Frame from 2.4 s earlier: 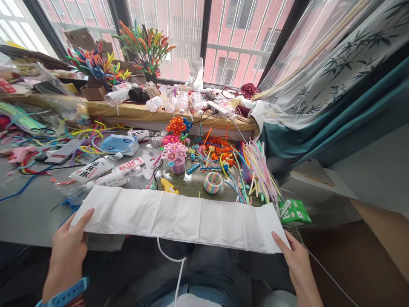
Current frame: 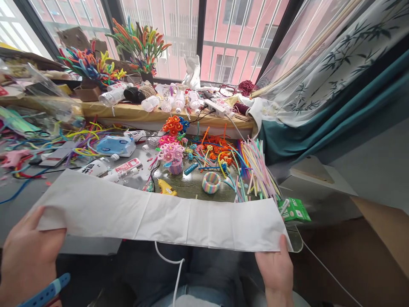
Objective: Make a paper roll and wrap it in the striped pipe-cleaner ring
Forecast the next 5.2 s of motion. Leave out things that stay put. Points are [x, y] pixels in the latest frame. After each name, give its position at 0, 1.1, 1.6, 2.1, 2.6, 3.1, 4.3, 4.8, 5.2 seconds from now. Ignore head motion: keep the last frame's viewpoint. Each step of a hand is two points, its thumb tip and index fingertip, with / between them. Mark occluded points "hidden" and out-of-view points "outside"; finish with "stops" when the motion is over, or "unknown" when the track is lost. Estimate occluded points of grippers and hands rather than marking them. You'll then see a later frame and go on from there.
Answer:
long white tissue paper strip: [171, 219] [214, 220] [223, 225] [223, 225] [227, 226] [222, 222] [222, 221] [223, 201] [224, 220]
right hand: [285, 234]/[275, 219] [275, 232]/[256, 215] [254, 226]/[240, 208] [263, 230]/[252, 212] [281, 233]/[270, 220] [266, 232]/[264, 228] [266, 226]/[263, 225] [285, 214]/[279, 203] [276, 225]/[274, 216]

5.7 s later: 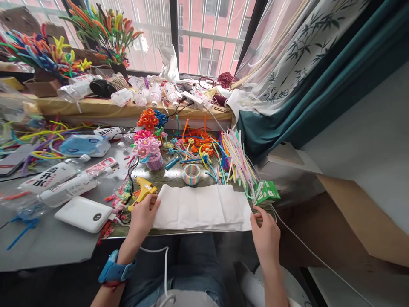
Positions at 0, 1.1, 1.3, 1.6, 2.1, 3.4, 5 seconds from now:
long white tissue paper strip: [202, 208] [202, 208] [202, 209] [201, 209] [196, 209] [193, 205] [204, 204]
left hand: [161, 200]/[159, 200] [160, 200]/[159, 200] [162, 201]/[161, 201] [160, 201]/[159, 202] [152, 200]/[154, 201] [214, 201]/[208, 210] [176, 175]/[165, 190]
right hand: [251, 213]/[252, 208] [245, 211]/[248, 213] [247, 216]/[250, 211] [239, 210]/[241, 202] [234, 208]/[237, 202] [216, 208]/[214, 200] [248, 204]/[240, 206]

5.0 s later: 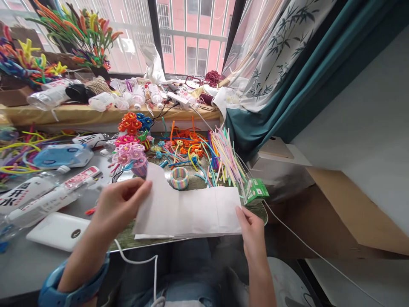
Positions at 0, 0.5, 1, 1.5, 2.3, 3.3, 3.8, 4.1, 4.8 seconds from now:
long white tissue paper strip: [189, 211] [185, 213] [185, 213] [185, 213] [186, 212] [156, 209] [137, 188] [160, 191] [190, 215]
left hand: [153, 184]/[142, 202] [223, 198]/[221, 210] [226, 200]/[223, 209] [225, 202]/[225, 210] [221, 199]/[228, 191] [167, 224]/[160, 205] [136, 219]/[136, 231] [135, 219]/[137, 217] [136, 227]/[140, 211]
right hand: [236, 207]/[230, 209] [228, 208]/[223, 202] [230, 206]/[223, 201] [229, 208]/[222, 201] [228, 207]/[221, 203] [137, 189]/[137, 184] [112, 149]/[108, 137] [144, 152]/[144, 141] [233, 210]/[236, 216]

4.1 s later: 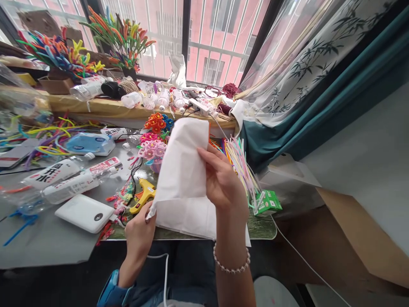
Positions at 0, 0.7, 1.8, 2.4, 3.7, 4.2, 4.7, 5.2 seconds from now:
long white tissue paper strip: [185, 186] [203, 215] [197, 214] [196, 214] [199, 217] stops
left hand: [153, 210]/[153, 208] [153, 218]/[156, 204] [147, 220]/[152, 208] [145, 219]/[147, 207] [182, 212]/[174, 193] [182, 211]/[171, 193] [180, 210]/[170, 193] [177, 241]/[181, 213]
right hand: [197, 148]/[192, 139] [245, 217]/[246, 222] [241, 215]/[238, 219] [241, 213]/[242, 217] [228, 214]/[229, 198] unknown

